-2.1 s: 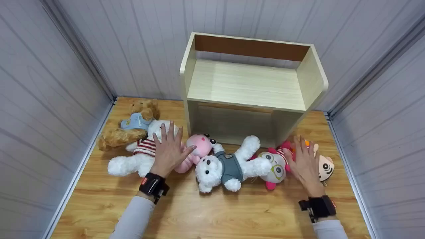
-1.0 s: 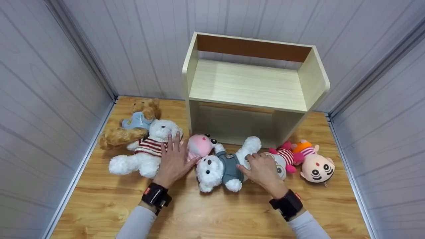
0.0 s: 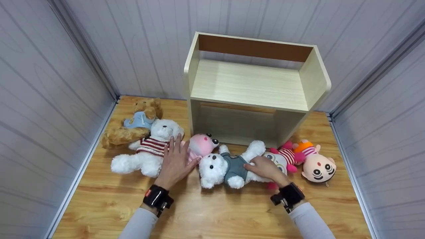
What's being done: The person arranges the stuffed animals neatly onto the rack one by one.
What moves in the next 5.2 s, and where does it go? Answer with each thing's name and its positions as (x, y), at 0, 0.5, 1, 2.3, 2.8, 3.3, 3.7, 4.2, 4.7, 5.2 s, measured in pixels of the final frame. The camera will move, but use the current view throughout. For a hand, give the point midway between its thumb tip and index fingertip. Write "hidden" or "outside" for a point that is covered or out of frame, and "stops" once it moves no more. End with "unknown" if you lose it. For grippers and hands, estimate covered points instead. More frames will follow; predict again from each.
white teddy bear in grey-green sweater: (235, 167) (240, 163) (243, 151) (226, 144) (222, 145) (224, 149) (227, 147) (229, 145) (239, 138) (254, 126)
left hand: (192, 148) (192, 147) (195, 150) (227, 150) (218, 148) (218, 150) (218, 146) (219, 145) (217, 142) (207, 146)
right hand: (246, 167) (254, 162) (258, 157) (235, 156) (235, 155) (239, 142) (234, 147) (233, 149) (244, 141) (258, 130)

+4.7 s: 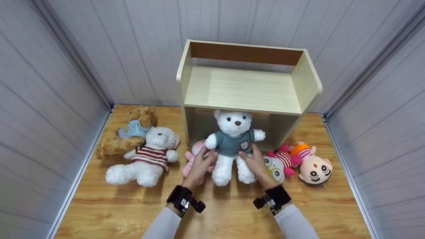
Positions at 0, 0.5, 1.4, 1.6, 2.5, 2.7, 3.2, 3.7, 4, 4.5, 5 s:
white teddy bear in grey-green sweater: (234, 143) (249, 130) (257, 123) stops
left hand: (213, 148) (203, 153) (206, 157) (206, 158) (205, 158) (206, 159) (206, 159) (205, 157) (199, 155) (174, 142) (151, 140)
right hand: (239, 145) (253, 134) (264, 122) (264, 122) (262, 127) (262, 128) (265, 129) (269, 136) (272, 138) (275, 140) (276, 142)

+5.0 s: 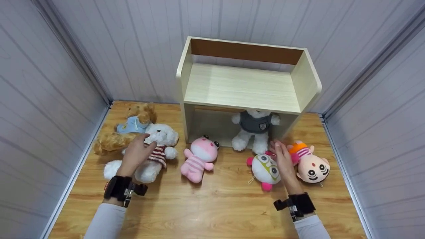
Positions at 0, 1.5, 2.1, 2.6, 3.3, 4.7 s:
white teddy bear in red striped sweater: (152, 154) (156, 156) (179, 158) (195, 159) (209, 160) (223, 157)
left hand: (150, 137) (150, 157) (173, 158) (189, 159) (202, 160) (216, 159)
right hand: (274, 140) (266, 144) (261, 145) (251, 147) (234, 149) (232, 152)

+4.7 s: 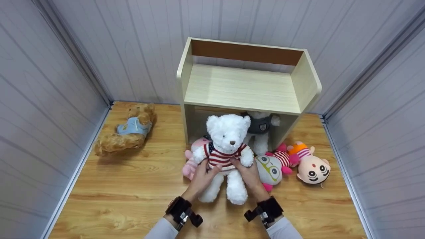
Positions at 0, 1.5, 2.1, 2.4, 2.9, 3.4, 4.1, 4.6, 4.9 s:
white teddy bear in red striped sweater: (223, 158) (215, 161) (228, 138) (229, 129) (228, 119) (229, 120) (228, 122) (223, 123) (224, 124)
pink frog plush: (191, 161) (184, 161) (189, 156) (189, 156) (189, 156) (189, 156) (189, 156) (186, 154) (185, 156)
left hand: (216, 159) (207, 162) (196, 164) (194, 167) (192, 168) (195, 166) (221, 136) (221, 141) (218, 140)
right hand: (232, 153) (220, 162) (231, 139) (232, 130) (230, 122) (230, 121) (232, 125) (225, 129) (229, 132)

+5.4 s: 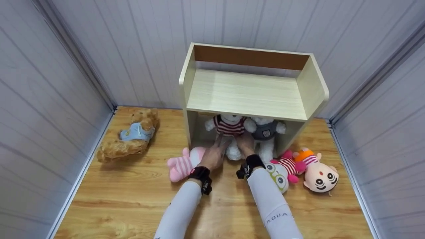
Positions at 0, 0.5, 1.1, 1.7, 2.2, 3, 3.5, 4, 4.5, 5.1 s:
left hand: (225, 144) (224, 145) (226, 147) (227, 147) (223, 151) (206, 149) (182, 142) (160, 134) (144, 132) (134, 137)
right hand: (234, 131) (238, 139) (238, 150) (236, 151) (240, 152) (252, 154) (255, 156) (256, 158) stops

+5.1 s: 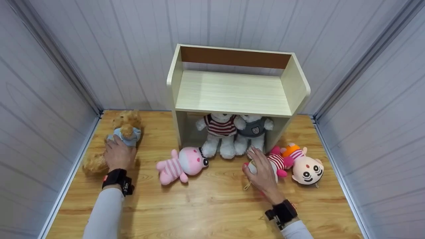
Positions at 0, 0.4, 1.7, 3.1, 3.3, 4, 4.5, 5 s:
brown teddy bear in light blue shirt: (123, 137) (121, 141) (139, 135) (178, 149) (185, 152) (196, 155) (200, 153) (213, 165)
left hand: (122, 140) (117, 147) (137, 150) (175, 164) (176, 158) (190, 164) (190, 162) (197, 159)
right hand: (244, 157) (244, 158) (240, 159) (225, 154) (228, 153) (230, 154) (227, 158) (238, 153)

